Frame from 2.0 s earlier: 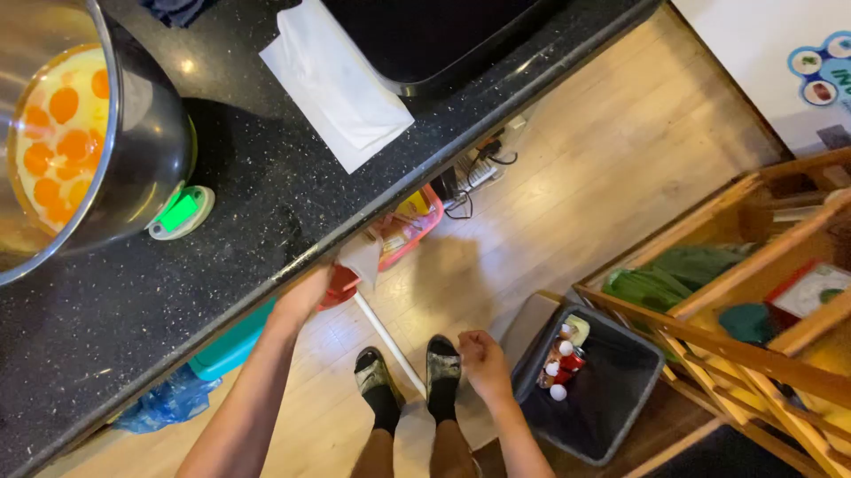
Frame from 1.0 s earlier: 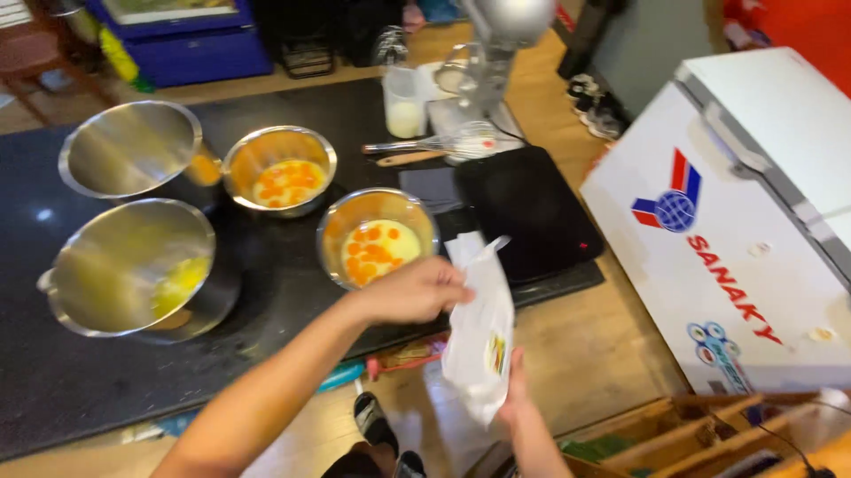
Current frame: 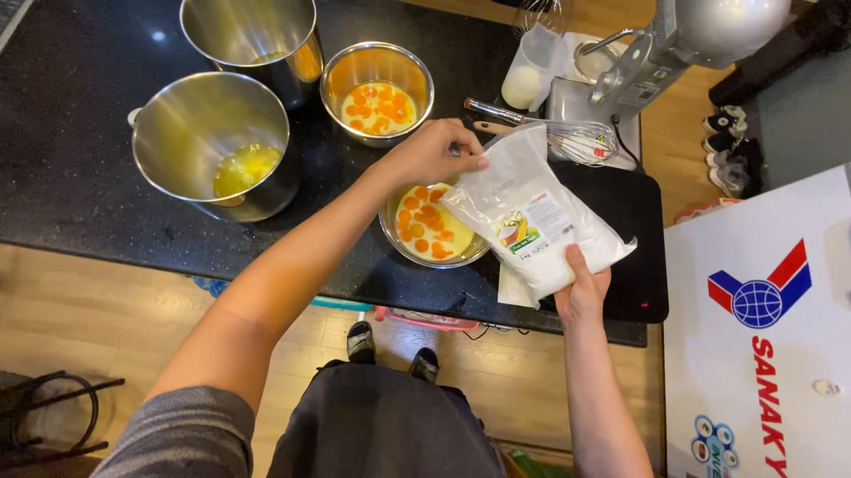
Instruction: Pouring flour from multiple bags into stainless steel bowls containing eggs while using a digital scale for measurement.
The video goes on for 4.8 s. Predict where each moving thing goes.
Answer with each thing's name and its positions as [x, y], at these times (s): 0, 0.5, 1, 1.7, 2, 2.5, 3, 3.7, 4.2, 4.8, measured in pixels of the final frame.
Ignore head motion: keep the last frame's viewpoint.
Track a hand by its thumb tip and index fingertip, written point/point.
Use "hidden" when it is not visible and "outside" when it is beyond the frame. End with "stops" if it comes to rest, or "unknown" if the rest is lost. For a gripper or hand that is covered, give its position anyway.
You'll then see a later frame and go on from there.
clear plastic bag of white flour: [535, 219] [538, 210] [539, 211] [534, 213] [534, 210] [537, 211] [528, 207] [520, 205] [519, 202] [533, 202]
left hand: [485, 167]/[480, 161] [467, 175]/[463, 166] [450, 186]/[446, 177] [444, 194]/[440, 188] [442, 191]/[437, 185] [445, 191]/[439, 185] [438, 194]/[433, 189] [432, 201]/[430, 193] [434, 196]/[429, 187] [442, 185]/[435, 179]
right hand: [571, 246]/[582, 225] [568, 238]/[603, 218] [558, 237]/[607, 211] [548, 236]/[598, 205] [546, 233]/[595, 204] [551, 230]/[597, 202] [541, 227]/[589, 195] [532, 222]/[579, 193] [533, 222]/[581, 191] [549, 219]/[594, 195]

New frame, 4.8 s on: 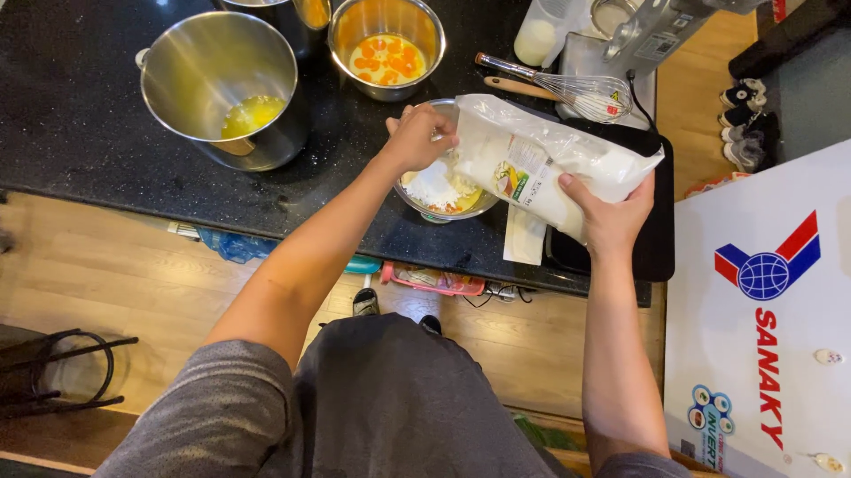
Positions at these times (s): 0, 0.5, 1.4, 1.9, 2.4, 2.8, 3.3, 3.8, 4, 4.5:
clear plastic bag of white flour: [548, 162] [552, 161] [543, 183] [518, 200] [512, 206] [518, 201] [511, 204] [513, 203] [514, 205] [500, 208]
left hand: [453, 146]/[447, 140] [456, 145]/[450, 141] [506, 120]/[495, 118] [511, 123]/[495, 117] [518, 125]/[505, 122] [512, 124]/[497, 121] [522, 117]/[487, 123] [511, 148]/[494, 155] [514, 155]/[496, 161] [508, 164]/[485, 168]
right hand: [565, 178]/[613, 151] [567, 176]/[611, 155] [579, 211]/[570, 203] [550, 229]/[522, 220] [543, 231]/[504, 220] [552, 227]/[519, 214] [534, 233]/[497, 222] [534, 230]/[498, 215] [528, 232]/[489, 215] [530, 239]/[484, 226]

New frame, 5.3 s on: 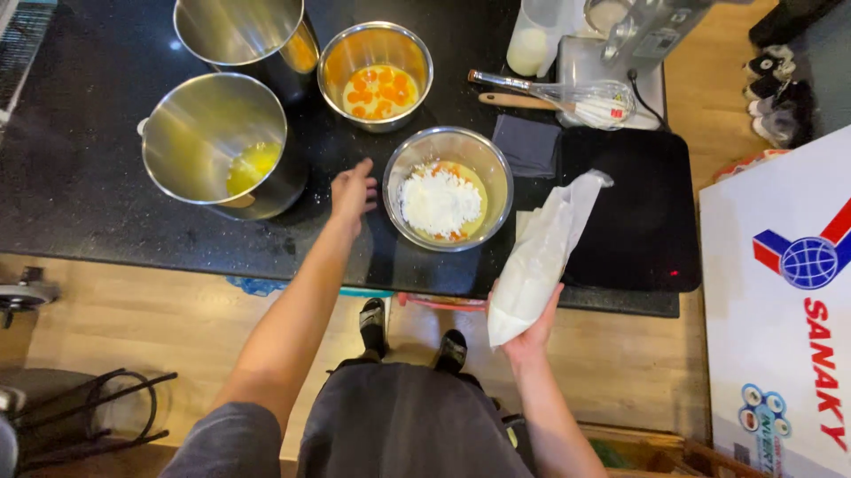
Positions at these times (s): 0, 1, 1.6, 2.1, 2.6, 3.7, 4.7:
clear plastic bag of white flour: [543, 259] [572, 265] [580, 244] [584, 247] [593, 199] [586, 179] [521, 129]
small steel bowl of egg yolks: [448, 189] [467, 183] [478, 134] [482, 135] [480, 131] [480, 131] [429, 82]
small steel bowl of egg yolks: [375, 76] [375, 76] [375, 76] [375, 76] [375, 76] [387, 28] [326, 104]
left hand: [369, 163]/[368, 171] [421, 193]/[416, 191] [444, 164]/[438, 170] [443, 166]/[438, 170] [384, 117]/[376, 132] [391, 82]/[376, 86] [321, 183]/[309, 182]
right hand: [563, 285]/[515, 267] [567, 281]/[505, 256] [578, 265]/[529, 231] [589, 270]/[545, 235] [600, 223]/[525, 197] [594, 204]/[546, 177] [526, 157]/[476, 152]

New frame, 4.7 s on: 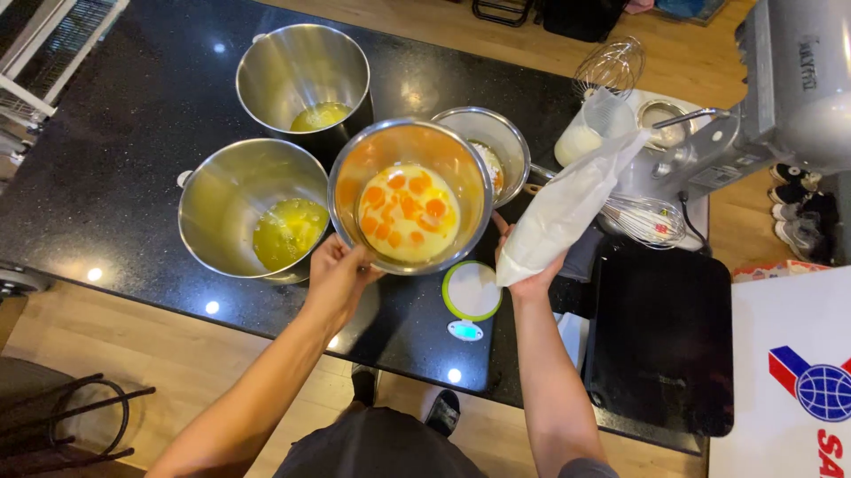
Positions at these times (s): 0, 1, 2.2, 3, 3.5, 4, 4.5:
clear plastic bag of white flour: [568, 208] [625, 227] [705, 366] [669, 353] [616, 335] [602, 345] [607, 345]
small steel bowl of egg yolks: [484, 155] [468, 171] stops
small steel bowl of egg yolks: [411, 197] [426, 297] [533, 405] stops
left hand: [370, 248]/[358, 246] [378, 314]/[375, 304] [411, 304]/[416, 313] [469, 373]/[459, 331] [576, 317]/[563, 296] [548, 289]/[540, 280] [545, 281]/[536, 274]
right hand: [571, 235]/[520, 224] [637, 262]/[597, 230] [727, 416]/[678, 367] [692, 406]/[650, 359] [663, 395]/[637, 348] [637, 388]/[649, 353] [643, 382]/[669, 353]

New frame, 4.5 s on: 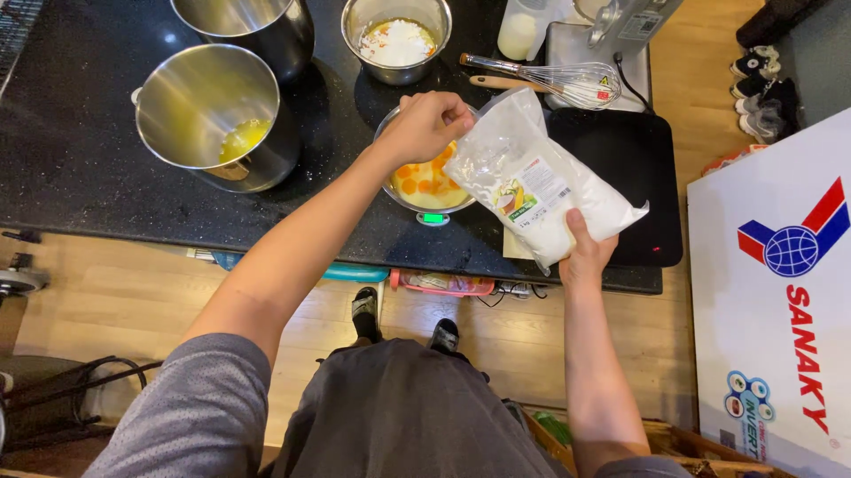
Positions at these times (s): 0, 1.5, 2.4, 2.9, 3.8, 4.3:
left hand: [470, 124]/[464, 124] [445, 154]/[440, 154] [444, 148]/[435, 150] stops
right hand: [571, 210]/[597, 190] [549, 199]/[592, 179] [551, 197]/[593, 177] [544, 194]/[587, 174] stops

